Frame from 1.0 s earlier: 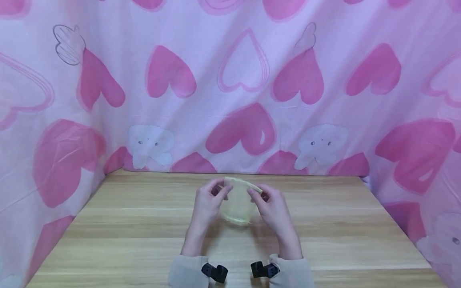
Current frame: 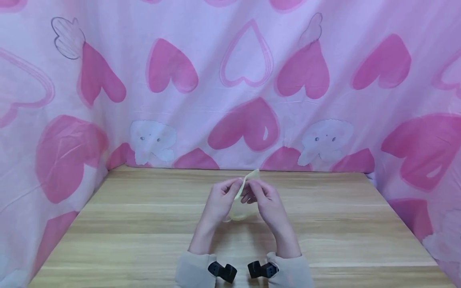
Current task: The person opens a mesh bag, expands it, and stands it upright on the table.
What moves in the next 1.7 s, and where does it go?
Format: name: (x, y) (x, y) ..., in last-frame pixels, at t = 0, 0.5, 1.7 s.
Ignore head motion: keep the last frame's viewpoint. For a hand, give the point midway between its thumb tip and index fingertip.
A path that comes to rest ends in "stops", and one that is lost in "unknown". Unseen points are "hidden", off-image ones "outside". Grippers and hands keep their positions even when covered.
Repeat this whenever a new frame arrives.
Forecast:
right hand: (245, 187) (251, 188) (256, 200)

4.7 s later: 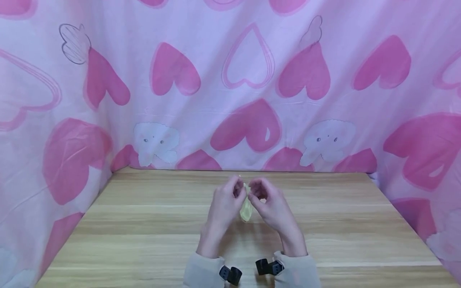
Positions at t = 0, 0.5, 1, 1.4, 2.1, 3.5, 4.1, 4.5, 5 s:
yellow mesh drawstring bag: (246, 204) (254, 205) (259, 187) (249, 175) (255, 187) (248, 185) (252, 180) (252, 185) (253, 186)
left hand: (244, 190) (254, 195) (256, 204) (248, 196) (253, 189) (237, 183) (244, 183) (245, 184) (248, 182)
right hand: (250, 192) (258, 186) (269, 182) (262, 184) (260, 184) (253, 185) (256, 182) (256, 187) (264, 190)

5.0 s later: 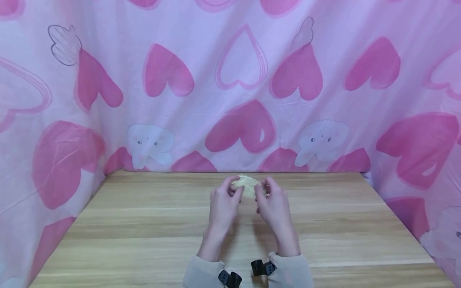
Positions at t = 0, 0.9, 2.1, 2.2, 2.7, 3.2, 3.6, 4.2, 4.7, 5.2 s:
yellow mesh drawstring bag: (247, 186) (243, 192) (242, 193) (241, 194) (240, 190) (242, 181) (245, 185) (242, 180) (245, 178) (247, 183)
right hand: (258, 190) (247, 192) (244, 192) (244, 191) (248, 195) (252, 190) (253, 189) (253, 188) (258, 189) (257, 194)

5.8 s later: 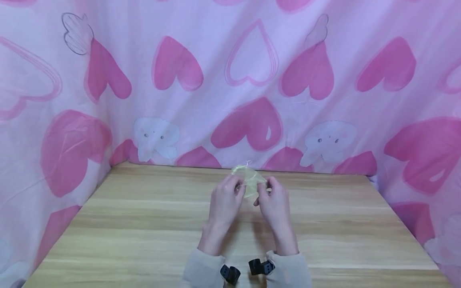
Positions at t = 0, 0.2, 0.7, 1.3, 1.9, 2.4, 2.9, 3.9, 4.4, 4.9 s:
yellow mesh drawstring bag: (249, 182) (250, 184) (250, 190) (253, 191) (251, 192) (253, 193) (257, 194) (254, 185) (250, 181) (255, 182)
right hand: (259, 185) (258, 189) (256, 190) (259, 190) (259, 194) (262, 190) (265, 188) (263, 182) (265, 179) (262, 186)

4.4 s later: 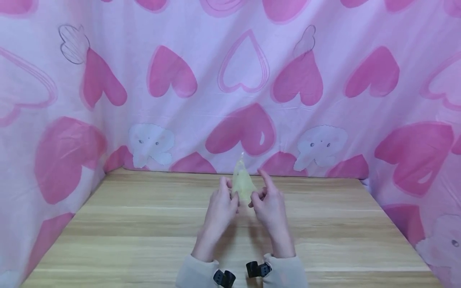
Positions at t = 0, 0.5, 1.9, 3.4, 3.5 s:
left hand: (236, 192) (245, 195) (237, 192) (243, 187) (246, 191)
right hand: (258, 182) (254, 190) (251, 189) (254, 182) (255, 183)

